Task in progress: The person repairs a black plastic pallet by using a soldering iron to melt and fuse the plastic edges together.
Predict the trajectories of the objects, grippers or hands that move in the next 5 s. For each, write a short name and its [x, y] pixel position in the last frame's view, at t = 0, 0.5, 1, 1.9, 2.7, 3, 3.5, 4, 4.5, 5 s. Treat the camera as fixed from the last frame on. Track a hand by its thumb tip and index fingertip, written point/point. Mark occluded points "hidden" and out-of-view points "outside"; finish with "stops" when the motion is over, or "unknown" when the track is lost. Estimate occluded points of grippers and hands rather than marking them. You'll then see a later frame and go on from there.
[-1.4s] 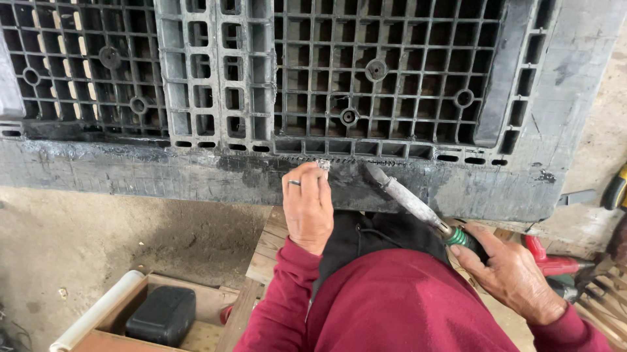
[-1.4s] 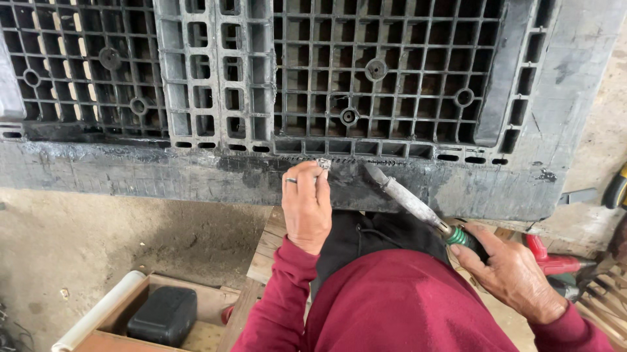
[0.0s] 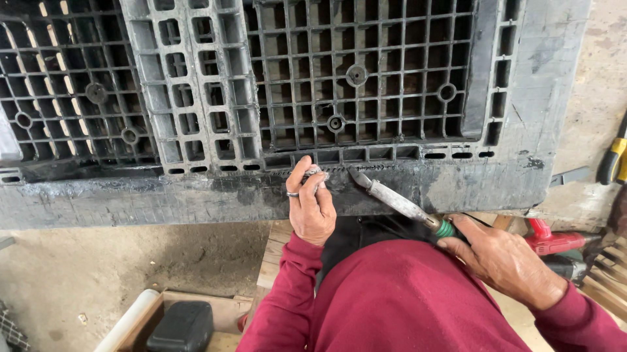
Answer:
soldering iron with green handle: [419, 215] [421, 210] [420, 220] [426, 211] [428, 206] [426, 205] [424, 211] [430, 220] [429, 219] [435, 229]
left hand: [319, 184]/[321, 174] [320, 180]/[323, 172] [326, 181]/[331, 164] [328, 178]/[334, 163] [329, 182]/[335, 164] [325, 183]/[330, 163] [320, 179]/[321, 161] [319, 178]/[320, 161] [321, 181]/[323, 163] [321, 181]/[327, 163]
right hand: [443, 243]/[452, 222] [446, 237]/[456, 213] [442, 248]/[450, 223] [449, 241]/[461, 215] [453, 230]/[465, 209] [454, 227]/[465, 209] [455, 246]/[457, 222] [449, 251]/[461, 225] [446, 246]/[458, 222] [455, 261]/[465, 252]

